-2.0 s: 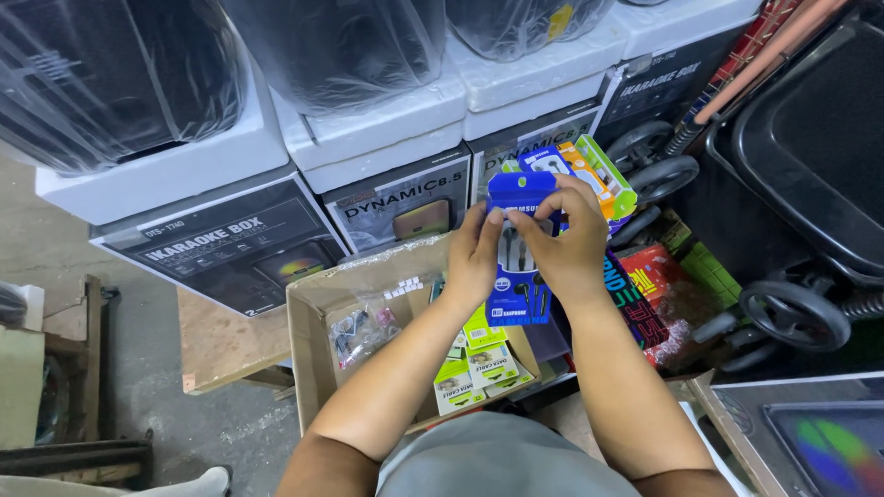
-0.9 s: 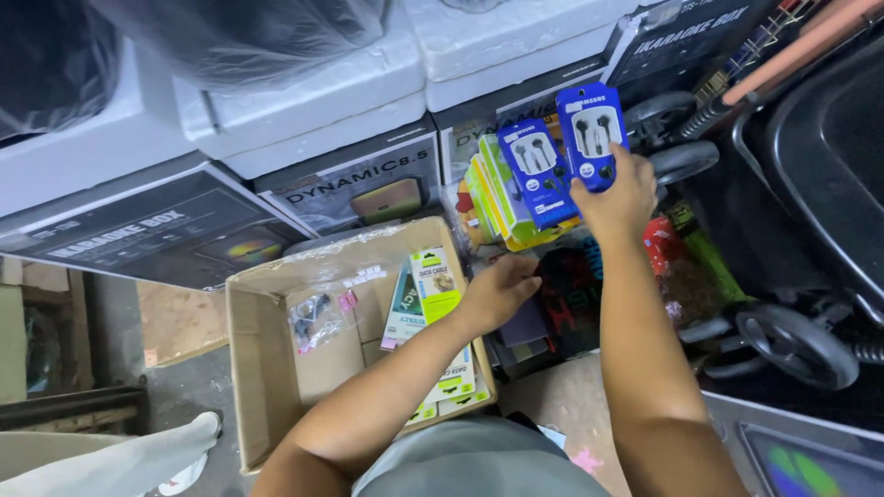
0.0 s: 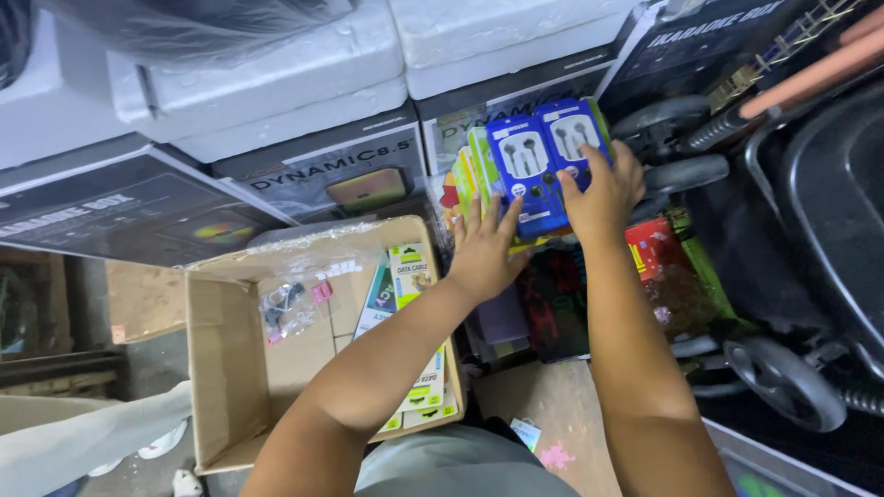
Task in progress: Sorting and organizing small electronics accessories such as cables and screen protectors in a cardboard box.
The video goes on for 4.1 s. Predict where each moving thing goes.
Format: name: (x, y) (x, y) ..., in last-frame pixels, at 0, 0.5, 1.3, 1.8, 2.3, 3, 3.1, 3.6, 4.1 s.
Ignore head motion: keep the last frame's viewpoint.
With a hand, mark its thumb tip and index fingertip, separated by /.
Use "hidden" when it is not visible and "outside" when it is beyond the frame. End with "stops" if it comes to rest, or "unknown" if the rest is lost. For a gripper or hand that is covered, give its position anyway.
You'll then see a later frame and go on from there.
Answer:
blue earphone box: (577, 144) (597, 165) stops
green and white data cable pack: (412, 280) (412, 280) (418, 310) (351, 340) (284, 370) (306, 360) (324, 362) (342, 368) (352, 358)
clear plastic sheet with small white stickers: (325, 248) (325, 248) (325, 248) (305, 277) (320, 258) (312, 277) (313, 280) (299, 292) (308, 280)
teal and white privacy screen protector pack: (377, 301) (386, 316) (400, 314) (363, 331) stops
left hand: (524, 255)/(518, 197) (376, 333)/(377, 315) (388, 341)/(379, 323) (341, 367)/(307, 317) (274, 351)/(281, 350) (317, 320)/(314, 336) (331, 323)/(329, 330) (337, 331)/(342, 331) (328, 315)/(346, 326)
right hand: (562, 176)/(580, 149) (440, 308)/(434, 291) (409, 354)/(406, 340) (337, 378)/(332, 364) (361, 280)/(391, 252) (364, 294)/(367, 295) (363, 295)/(374, 288) (307, 318)/(310, 314) (351, 309)/(355, 305)

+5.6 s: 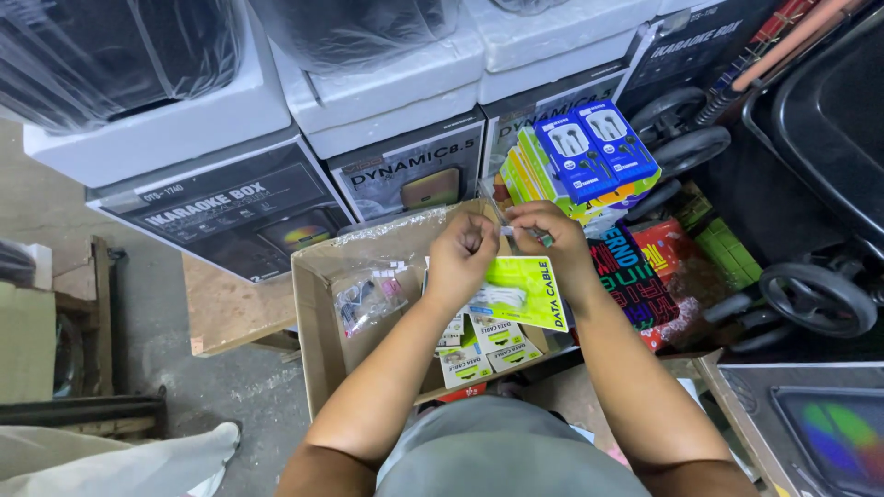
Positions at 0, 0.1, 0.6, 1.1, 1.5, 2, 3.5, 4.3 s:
green and white data cable pack: (506, 293) (506, 290) (458, 230) (502, 217) (511, 237) (499, 227) (514, 207) (516, 211)
left hand: (494, 232)/(489, 232) (496, 231)/(493, 234) (418, 211)/(453, 208) (381, 238)/(433, 215) (512, 283)/(498, 226) (507, 260)/(495, 226) (517, 255)/(496, 212) (518, 256)/(501, 220)
right hand: (515, 235)/(512, 231) (519, 235)/(515, 231) (515, 274)/(533, 215) (562, 201)/(622, 159) (533, 188)/(604, 137) (551, 210)/(549, 202) (520, 238)/(531, 234) (519, 239)/(531, 238)

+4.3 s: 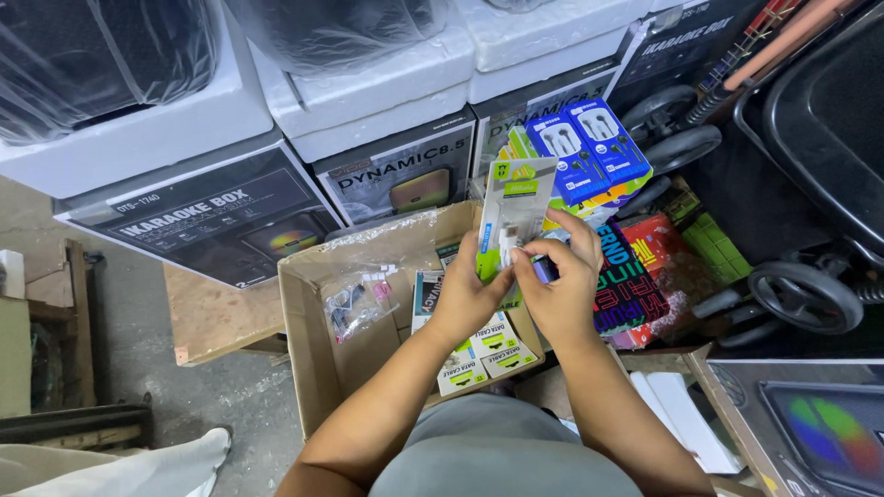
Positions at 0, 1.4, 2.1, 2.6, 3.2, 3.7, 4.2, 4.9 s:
green and white data cable pack: (512, 231) (509, 251) (542, 292) (656, 166) (606, 117) (613, 137) stops
clear plastic sheet with small white stickers: (370, 250) (370, 250) (370, 250) (370, 250) (370, 250) (370, 250) (379, 265) (397, 262)
left hand: (514, 271)/(496, 234) (506, 258)/(500, 241) (536, 317)/(527, 280) (492, 265)/(484, 244) (500, 261)/(496, 250) (444, 289)/(434, 283) (354, 289)/(356, 292) (375, 308)/(377, 301)
right hand: (515, 255)/(527, 255) (524, 258)/(529, 253) (578, 262)/(585, 243) (682, 218)/(673, 207) (612, 179)/(609, 191) (528, 243)/(526, 253) (451, 294)/(451, 297) (402, 312)/(404, 304)

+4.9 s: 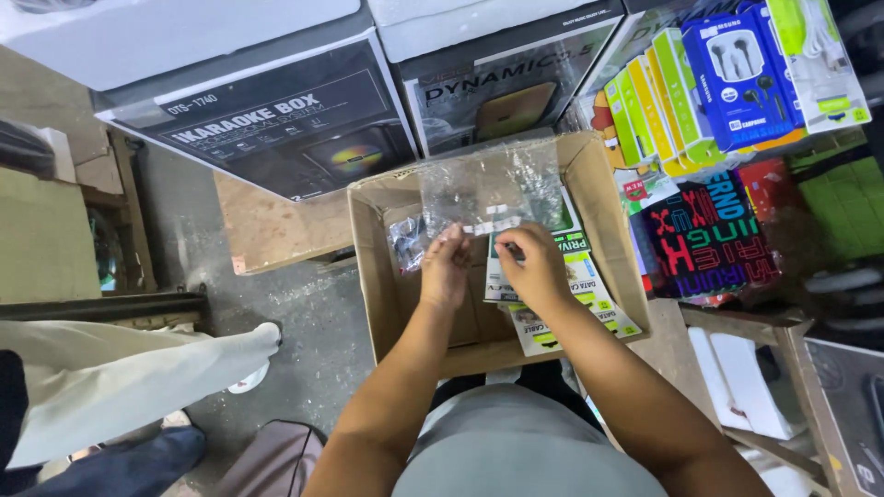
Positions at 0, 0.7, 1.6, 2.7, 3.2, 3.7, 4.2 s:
green and white data cable pack: (583, 279) (583, 279) (583, 279) (582, 264) (593, 223) (618, 223) (627, 221)
clear plastic sheet with small white stickers: (490, 186) (471, 181) (475, 161) stops
left hand: (454, 234)/(456, 226) (446, 242)/(458, 244) (547, 237)/(545, 236) (551, 263)/(570, 252) (578, 194)/(579, 195) (605, 191)/(602, 196) (614, 188)/(611, 191)
right hand: (498, 248)/(503, 240) (507, 209)/(517, 204) (579, 253)/(586, 234) (648, 261)/(654, 256) (621, 254)/(628, 249) (609, 250)/(626, 247) (615, 246)/(632, 245)

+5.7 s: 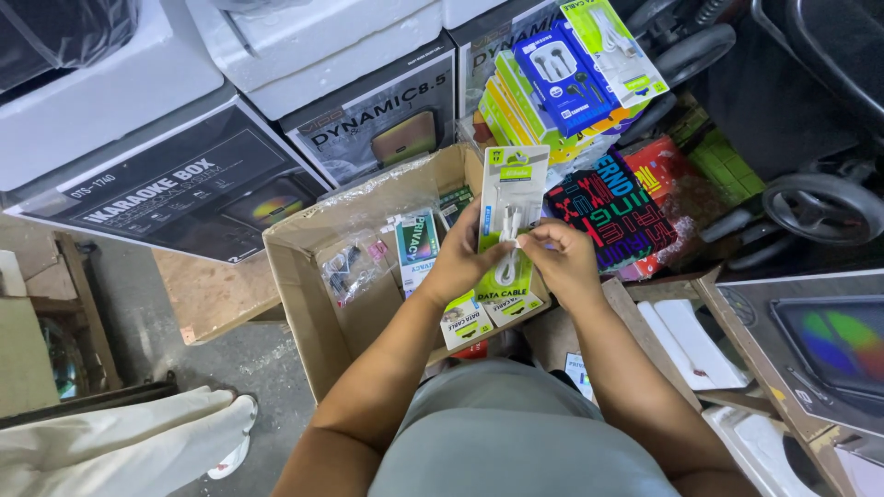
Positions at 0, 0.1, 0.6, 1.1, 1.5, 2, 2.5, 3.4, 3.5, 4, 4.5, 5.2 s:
green and white data cable pack: (510, 224) (512, 223) (512, 223) (511, 222) (514, 221) (518, 222) (521, 218) (618, 101) (609, 85) (597, 77) (584, 70) (559, 86)
left hand: (512, 250)/(499, 193) (508, 249)/(496, 192) (512, 251)/(498, 190) (514, 247)/(497, 187) (514, 245)/(497, 185) (517, 245)/(503, 186) (516, 239)/(504, 183) (515, 197)/(512, 171) (505, 202)/(501, 180) (491, 237)/(484, 222) (489, 252)/(483, 238) (516, 314)/(514, 291)
right hand: (522, 241)/(525, 243) (523, 241)/(527, 244) (522, 241)/(527, 243) (521, 242)/(524, 243) (521, 242)/(525, 243) (522, 244)/(528, 244) (541, 235)/(557, 223) (679, 137)/(678, 132) (654, 132)/(652, 122) (585, 143)/(578, 131) (587, 120)/(585, 127) (562, 219)/(561, 219)

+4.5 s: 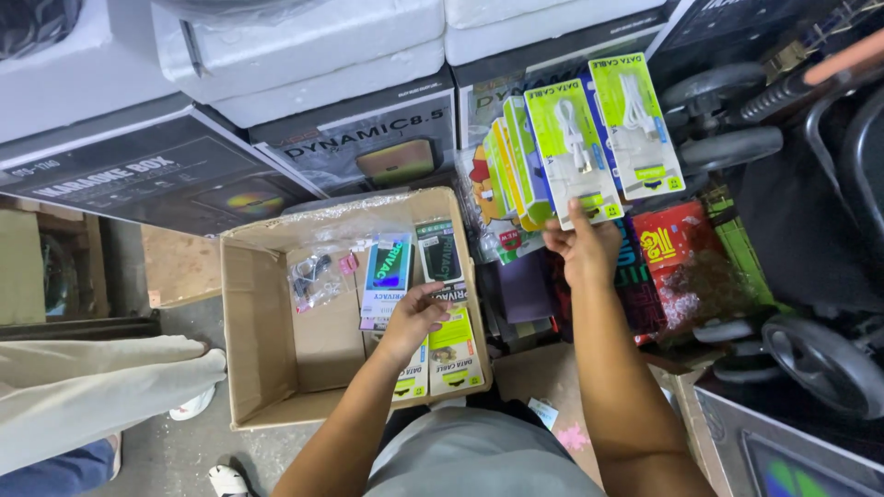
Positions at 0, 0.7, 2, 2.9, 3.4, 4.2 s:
green and white data cable pack: (573, 153) (538, 166) stops
green and white data cable pack: (410, 370) (410, 370) (410, 370) (410, 370) (410, 370) (397, 352)
clear plastic sheet with small white stickers: (345, 226) (345, 226) (312, 269) (270, 281) (252, 288) (197, 288)
left hand: (439, 307)/(441, 287) (450, 378)/(459, 349) (326, 292)/(330, 287) (331, 287)/(332, 283) (332, 284)/(332, 282) (395, 335)/(389, 314)
right hand: (573, 200)/(573, 203) (516, 301)/(516, 299) (327, 312)/(321, 305) (313, 314)/(303, 300) (317, 314)/(312, 314) (380, 414)/(388, 340)

